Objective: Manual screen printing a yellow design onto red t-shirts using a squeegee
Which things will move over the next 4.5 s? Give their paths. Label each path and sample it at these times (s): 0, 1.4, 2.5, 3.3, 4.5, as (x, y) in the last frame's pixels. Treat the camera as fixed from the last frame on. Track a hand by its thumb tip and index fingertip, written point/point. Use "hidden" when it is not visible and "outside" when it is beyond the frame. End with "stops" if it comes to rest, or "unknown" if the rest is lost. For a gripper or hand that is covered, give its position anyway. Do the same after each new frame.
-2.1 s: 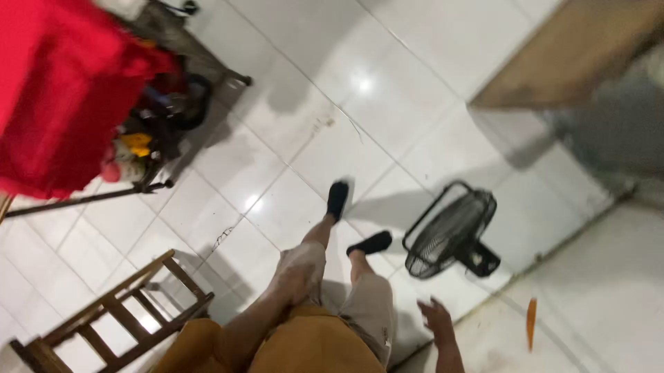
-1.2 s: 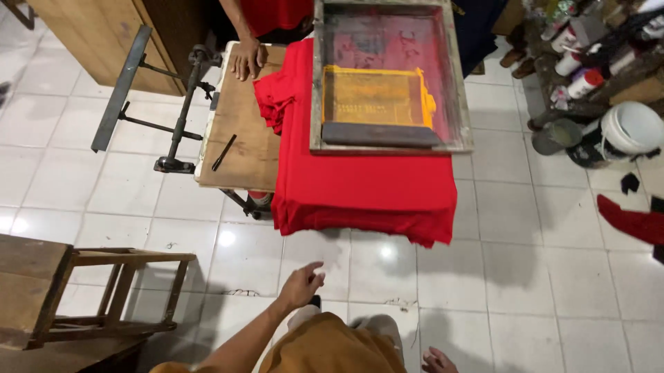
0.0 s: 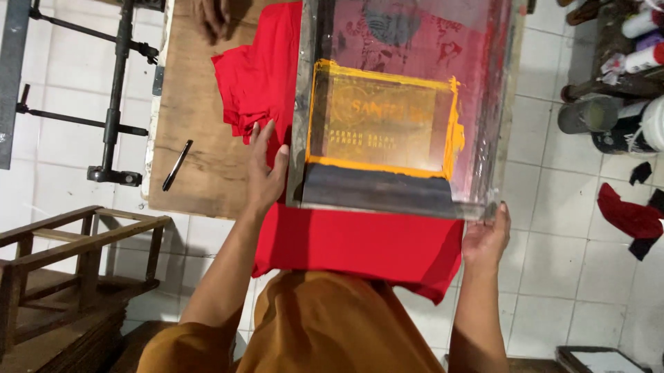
long gray squeegee: (378, 190) (378, 190) (393, 169) (403, 78) (394, 141)
left hand: (284, 149)/(273, 123) (297, 112)/(289, 95) stops
right hand: (504, 205)/(502, 203) (496, 209)/(497, 210) (388, 173)/(377, 147) (394, 84)/(395, 61) (386, 134)/(378, 128)

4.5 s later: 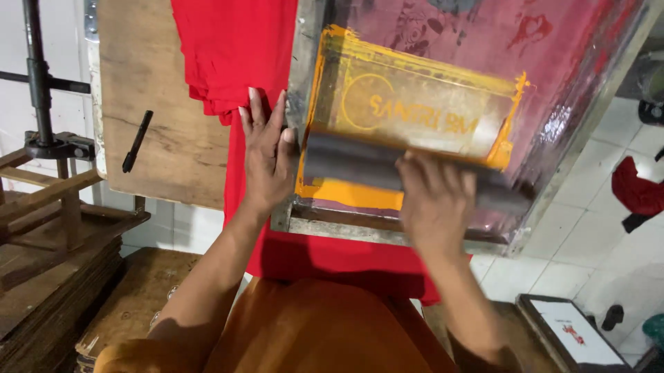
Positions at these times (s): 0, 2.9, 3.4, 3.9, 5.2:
screen printing frame with yellow ink: (446, 83) outside (485, 110) (451, 77) (449, 76)
long gray squeegee: (417, 174) outside (405, 253) (391, 215) (397, 208)
left hand: (286, 130)/(282, 95) outside (311, 156)/(299, 121) (300, 130)/(285, 93) (297, 126)/(287, 93)

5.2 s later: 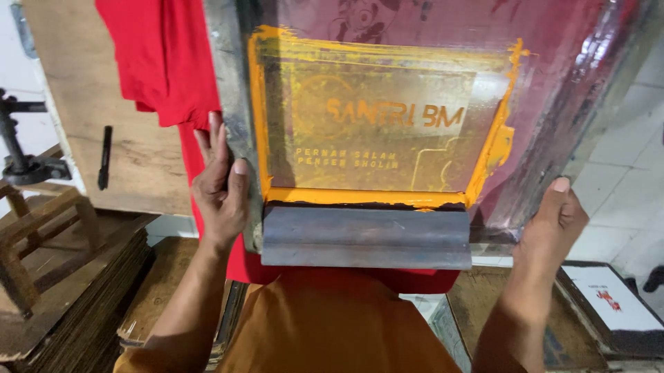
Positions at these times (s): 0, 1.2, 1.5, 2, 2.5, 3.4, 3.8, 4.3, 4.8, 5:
screen printing frame with yellow ink: (415, 73) (419, 73) (405, 71) (407, 79) (411, 81) (390, 109) (405, 92) (403, 69) (387, 79) (399, 82)
long gray squeegee: (366, 236) (367, 239) (356, 239) (355, 243) (359, 244) (383, 241) (405, 102) (396, 113) (388, 183) (403, 96)
left hand: (241, 163)/(223, 127) (243, 163)/(224, 128) (238, 164)/(219, 126) (238, 166)/(219, 129) (241, 168)/(222, 130) (234, 175)/(210, 142) (237, 174)/(214, 141) stops
right hand: (563, 180)/(560, 220) (563, 180)/(555, 221) (553, 179)/(548, 222) (556, 184)/(552, 224) (560, 182)/(559, 222) (382, 244)/(372, 221) (405, 115)/(413, 100) (404, 134)/(385, 97) (393, 195)/(380, 171) (410, 120)/(390, 90)

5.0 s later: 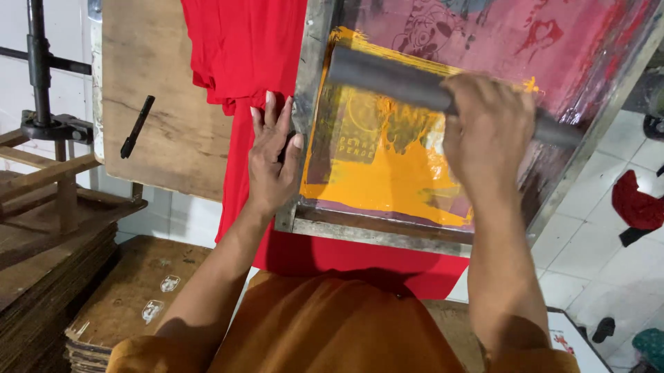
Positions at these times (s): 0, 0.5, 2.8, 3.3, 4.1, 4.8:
screen printing frame with yellow ink: (456, 83) (451, 87) (640, 288) (406, 36) stops
long gray squeegee: (454, 95) (385, 225) outside (344, 176) (348, 165) (351, 165)
left hand: (299, 137)/(289, 102) (298, 137)/(288, 104) (404, 239)/(413, 197) (248, 82)/(236, 49) (254, 74)/(243, 43) (253, 74)/(246, 40)
right hand: (451, 120)/(444, 90) (369, 262)/(390, 220) unknown

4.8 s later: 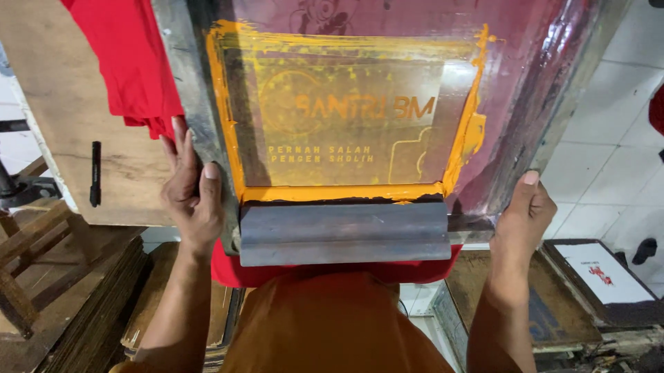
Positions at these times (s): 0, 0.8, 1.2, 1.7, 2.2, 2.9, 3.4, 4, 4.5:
screen printing frame with yellow ink: (379, 67) (378, 69) (376, 65) (372, 64) (377, 65) (371, 92) (354, 82) (364, 74) (351, 68)
long gray squeegee: (344, 233) (346, 232) (344, 234) (340, 234) (345, 232) (364, 222) (367, 145) (365, 85) (366, 160)
left hand: (210, 167)/(191, 132) (212, 164)/(192, 130) (214, 169)/(191, 134) (212, 169)/(189, 134) (215, 168)/(191, 132) (211, 178)/(186, 146) (209, 176)/(179, 145) stops
right hand: (534, 174)/(531, 212) (535, 173)/(530, 212) (530, 172)/(527, 213) (527, 168)/(528, 212) (535, 167)/(540, 208) (360, 232)/(344, 209) (365, 160)/(361, 145) (366, 112)/(341, 86) (369, 174)/(348, 153)

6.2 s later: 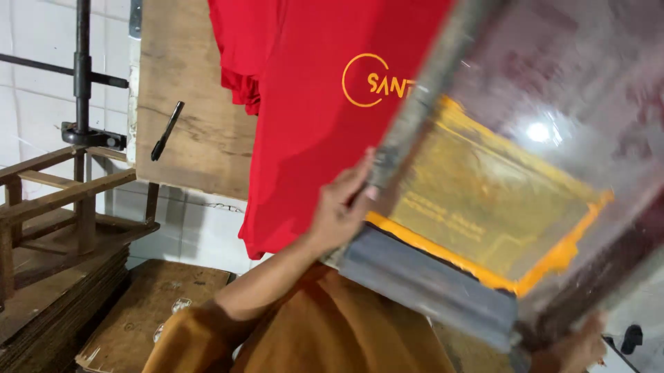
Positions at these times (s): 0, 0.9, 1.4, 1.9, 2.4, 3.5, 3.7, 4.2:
screen printing frame with yellow ink: (539, 166) outside outside (452, 81) (434, 64) stops
long gray squeegee: (427, 287) outside outside (387, 211) (387, 182) (388, 177) (389, 176) (395, 175)
left hand: (371, 190)/(370, 156) outside/(565, 335) (460, 307)/(464, 256) (308, 129)/(299, 98) (312, 106)/(298, 77) stops

